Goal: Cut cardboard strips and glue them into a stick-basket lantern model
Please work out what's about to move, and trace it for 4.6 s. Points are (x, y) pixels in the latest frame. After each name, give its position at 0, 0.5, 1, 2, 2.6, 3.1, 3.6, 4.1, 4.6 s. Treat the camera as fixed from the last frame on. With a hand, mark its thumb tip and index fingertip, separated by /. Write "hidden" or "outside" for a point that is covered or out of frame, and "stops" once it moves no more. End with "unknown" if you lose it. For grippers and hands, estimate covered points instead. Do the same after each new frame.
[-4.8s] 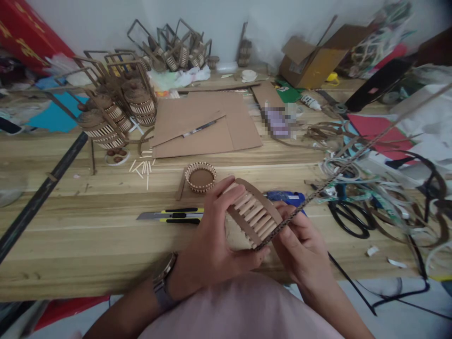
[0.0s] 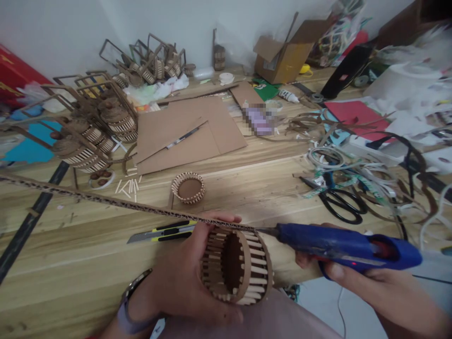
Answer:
large stick basket with cardboard bands: (237, 266) (238, 266) (238, 266) (239, 269) (239, 271) (240, 273) (240, 276) stops
blue hot glue gun: (343, 248) (331, 244) (329, 248) (338, 269) (339, 268) (350, 269) (351, 269) stops
right hand: (315, 262)/(303, 263) (299, 257)/(295, 261) (298, 261)/(304, 269) (295, 271)/(300, 262) (300, 269)/(308, 264) (308, 272)/(310, 262) (311, 278)/(305, 247) (315, 277)/(305, 246) (316, 276)/(305, 251)

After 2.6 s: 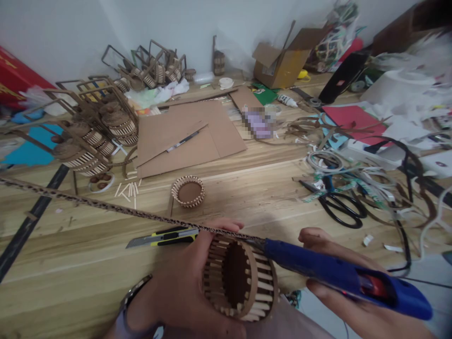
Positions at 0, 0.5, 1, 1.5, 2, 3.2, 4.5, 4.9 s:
large stick basket with cardboard bands: (240, 277) (241, 279) (240, 283) (240, 282) (240, 284) (238, 284) (241, 251) (246, 244)
long cardboard strip: (127, 211) (128, 214) (128, 218) (129, 217) (129, 218) (130, 219) (145, 163) (197, 120)
blue hot glue gun: (340, 275) (350, 275) (352, 275) (352, 274) (355, 276) (353, 275) (290, 204) (290, 204)
left hand: outside/(235, 226) outside/(234, 226) outside/(234, 230) outside/(233, 228) outside/(232, 231) outside/(230, 232) (254, 304)/(236, 208) (248, 281)/(257, 213)
right hand: (301, 275)/(309, 271) (309, 278)/(311, 268) (312, 285)/(305, 253) (317, 283)/(305, 251) (318, 282)/(306, 256) (316, 283)/(305, 257) (265, 277)/(251, 217) (272, 238)/(256, 229)

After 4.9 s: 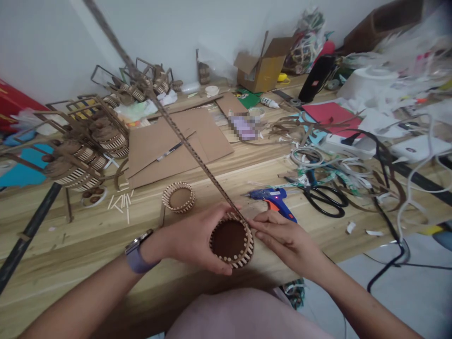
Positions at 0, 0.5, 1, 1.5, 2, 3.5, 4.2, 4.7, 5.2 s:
large stick basket with cardboard bands: (232, 241) (232, 233) (230, 219) (225, 208) (224, 211) stops
long cardboard strip: (177, 130) (284, 116) (302, 116) (291, 121) (167, 129) (118, 251) (117, 253) (122, 263) (120, 267)
blue hot glue gun: (274, 199) (274, 199) (274, 199) (274, 199) (276, 198) (268, 227) (265, 230) stops
left hand: (233, 276)/(241, 211) (221, 252)/(252, 221) (217, 220)/(234, 209) (234, 231)/(232, 230) (226, 230)/(227, 230) (212, 228)/(223, 228) (216, 228)/(223, 228) (217, 227)/(224, 229) (217, 229)/(224, 231)
right hand: (255, 233)/(240, 226) (248, 229)/(245, 231) (246, 231)/(249, 233) (237, 230)/(238, 233) (271, 211)/(272, 210) (269, 239)/(261, 237) (265, 242)/(257, 237) (261, 238)/(260, 248) (257, 238)/(259, 249)

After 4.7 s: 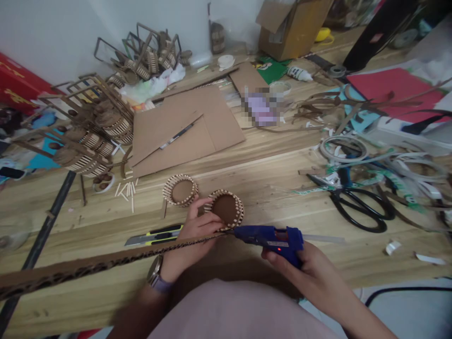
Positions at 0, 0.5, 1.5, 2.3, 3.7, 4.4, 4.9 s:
large stick basket with cardboard bands: (225, 209) (226, 210) (221, 208) (220, 204) (220, 200) (220, 200) (215, 209)
long cardboard strip: (117, 259) (114, 262) (110, 243) (225, 87) (300, 23) outside (328, 110)
blue hot glue gun: (272, 240) (272, 244) (273, 254) (281, 187) (276, 188) stops
left hand: (219, 227)/(226, 230) (219, 229)/(226, 231) (224, 229)/(227, 231) (229, 223)/(225, 223) (229, 223)/(229, 215) (223, 220)/(227, 215) (175, 201)/(182, 203)
right hand: (267, 249)/(265, 258) (262, 249)/(264, 259) (261, 258)/(263, 256) (274, 189)/(278, 194) (228, 222)/(227, 217) (230, 224)/(226, 219) (232, 225)/(226, 215)

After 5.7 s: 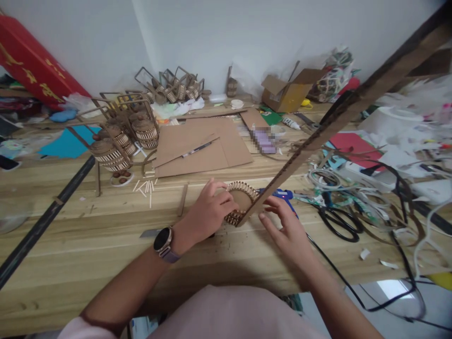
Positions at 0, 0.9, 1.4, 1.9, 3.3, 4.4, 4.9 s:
large stick basket with cardboard bands: (237, 217) (237, 217) (236, 215) (236, 215) (226, 209) hidden hidden
long cardboard strip: (325, 132) (325, 132) (312, 168) (310, 176) (314, 115) (322, 111) (320, 109)
small shallow stick basket: (240, 198) (238, 202) (239, 201) (238, 202) (228, 195) (225, 185) (225, 185)
left hand: (227, 205)/(238, 209) (224, 217)/(230, 187) (227, 220)/(231, 191) (231, 222)/(228, 188) (221, 214)/(219, 181) (249, 207)/(268, 199) (246, 204)/(256, 208)
right hand: (261, 213)/(258, 196) (257, 215)/(255, 197) (249, 216)/(244, 209) (247, 218)/(243, 209) (233, 217)/(230, 202) (261, 193)/(251, 189) (249, 196)/(236, 197)

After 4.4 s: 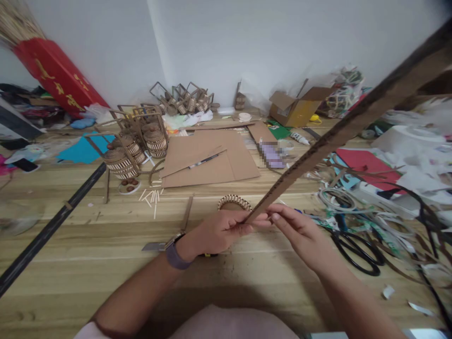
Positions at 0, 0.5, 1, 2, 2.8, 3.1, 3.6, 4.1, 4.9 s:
long cardboard strip: (335, 137) (334, 136) (342, 132) (280, 131) (251, 160) (260, 151) (257, 153) (243, 182) (238, 187)
left hand: (257, 230)/(278, 223) (254, 226)/(264, 230) (259, 220)/(267, 212) (255, 213)/(256, 216) (257, 213)/(254, 215) (252, 205)/(250, 221) (220, 194)/(215, 209) (207, 188)/(196, 198) (201, 179)/(196, 193)
right hand: (270, 215)/(258, 209) (258, 220)/(244, 218) (252, 220)/(246, 214) (250, 208)/(254, 219) (244, 204)/(247, 208) (249, 194)/(246, 204) (242, 200)/(229, 207) (244, 220)/(240, 228) (252, 190)/(246, 187)

